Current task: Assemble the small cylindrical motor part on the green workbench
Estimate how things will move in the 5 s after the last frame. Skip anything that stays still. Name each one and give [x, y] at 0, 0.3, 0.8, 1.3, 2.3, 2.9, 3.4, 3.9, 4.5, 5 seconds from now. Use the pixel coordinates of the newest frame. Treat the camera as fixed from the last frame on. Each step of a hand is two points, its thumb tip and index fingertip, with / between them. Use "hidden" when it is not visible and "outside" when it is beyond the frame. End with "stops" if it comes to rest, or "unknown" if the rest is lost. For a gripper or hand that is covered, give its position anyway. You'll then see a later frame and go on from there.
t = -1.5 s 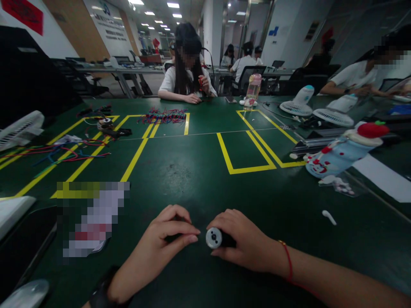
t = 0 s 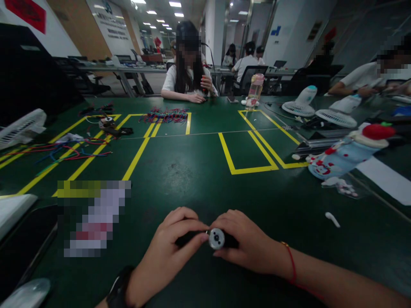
small dark metal ring: [208, 233] [217, 238] [218, 239] [218, 239] [200, 241] [200, 242] [204, 239] [215, 237] stops
left hand: [204, 233]/[211, 232] [213, 239]/[222, 238] [174, 197]/[176, 197] [177, 201]/[179, 201] [200, 240]/[203, 243] [172, 205]/[175, 201] [202, 241]/[207, 240] [212, 237]/[221, 235] [212, 242]/[224, 231] [164, 194]/[168, 192]

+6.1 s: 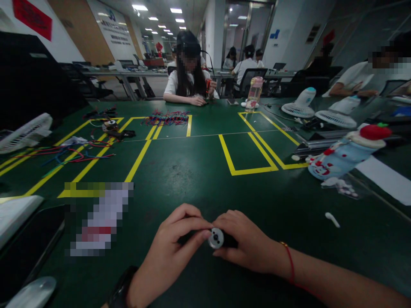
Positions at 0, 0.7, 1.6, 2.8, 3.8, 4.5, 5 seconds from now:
small dark metal ring: [211, 232] hidden [200, 241] [217, 237] [212, 232] [199, 241] [199, 241]
left hand: [206, 231]/[215, 229] [197, 241]/[206, 235] [200, 241]/[203, 240] [171, 196]/[174, 196] [206, 231]/[215, 231] [179, 211]/[186, 208] [186, 230]/[187, 221]

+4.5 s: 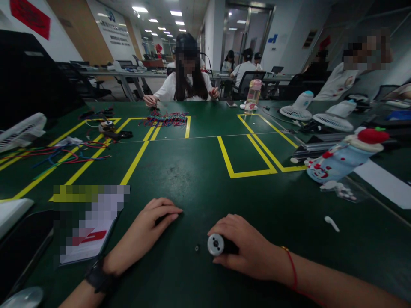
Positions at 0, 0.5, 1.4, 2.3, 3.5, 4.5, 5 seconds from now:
small dark metal ring: [196, 248] [196, 248] [214, 244] [215, 246] hidden [199, 242] [216, 244]
left hand: [176, 216]/[184, 212] [183, 236]/[184, 226] [210, 246]/[221, 237] [178, 214]/[183, 209] [193, 246]/[200, 245] [199, 243]/[204, 241] [214, 246]/[221, 246]

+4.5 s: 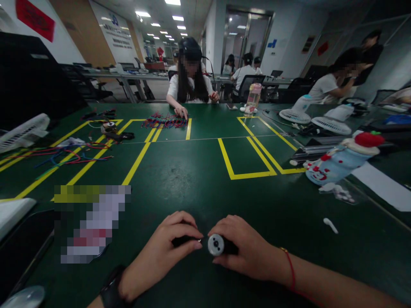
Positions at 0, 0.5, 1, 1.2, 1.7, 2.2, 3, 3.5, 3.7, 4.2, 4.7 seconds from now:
small dark metal ring: [200, 241] [216, 244] [216, 244] [216, 244] [216, 244] [216, 243] [196, 244] [196, 244] [196, 244] [212, 240] [214, 243]
left hand: [200, 242]/[205, 241] [215, 245]/[222, 245] [186, 217]/[189, 211] [165, 199]/[168, 198] [193, 243]/[199, 222] [210, 242]/[221, 243] [184, 228]/[192, 221] [181, 233]/[185, 221] [192, 249]/[197, 237] [209, 241]/[214, 239] [197, 233]/[200, 222]

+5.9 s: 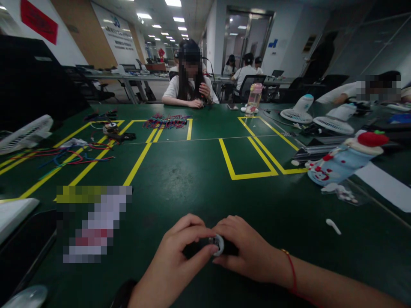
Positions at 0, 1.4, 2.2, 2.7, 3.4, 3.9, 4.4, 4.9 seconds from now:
small dark metal ring: [215, 241] [196, 246] [214, 242] [217, 244] [217, 245] [215, 242] [202, 243] [199, 249]
left hand: [213, 245]/[220, 242] [171, 209]/[177, 205] [210, 242]/[216, 240] [215, 247]/[223, 239] [175, 207]/[178, 206] [211, 247]/[218, 239] [199, 243]/[206, 243] [188, 228]/[193, 225]

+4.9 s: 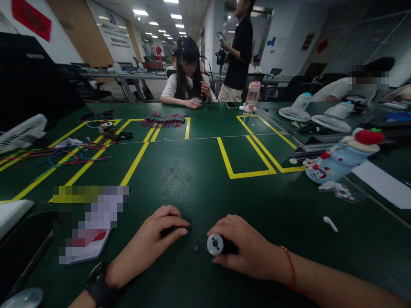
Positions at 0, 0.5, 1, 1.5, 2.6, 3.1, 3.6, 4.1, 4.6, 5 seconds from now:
small dark metal ring: [197, 248] [197, 248] [206, 240] [215, 244] [214, 245] [208, 241] [202, 245] [198, 250] [198, 250] [214, 247]
left hand: [185, 228]/[191, 225] [180, 228]/[183, 218] [202, 241]/[209, 240] [215, 246]/[222, 246] [199, 244]/[203, 227] [203, 242]/[210, 241] [198, 248]/[203, 244] [172, 214]/[179, 211] [198, 257]/[200, 248] [213, 248]/[217, 248]

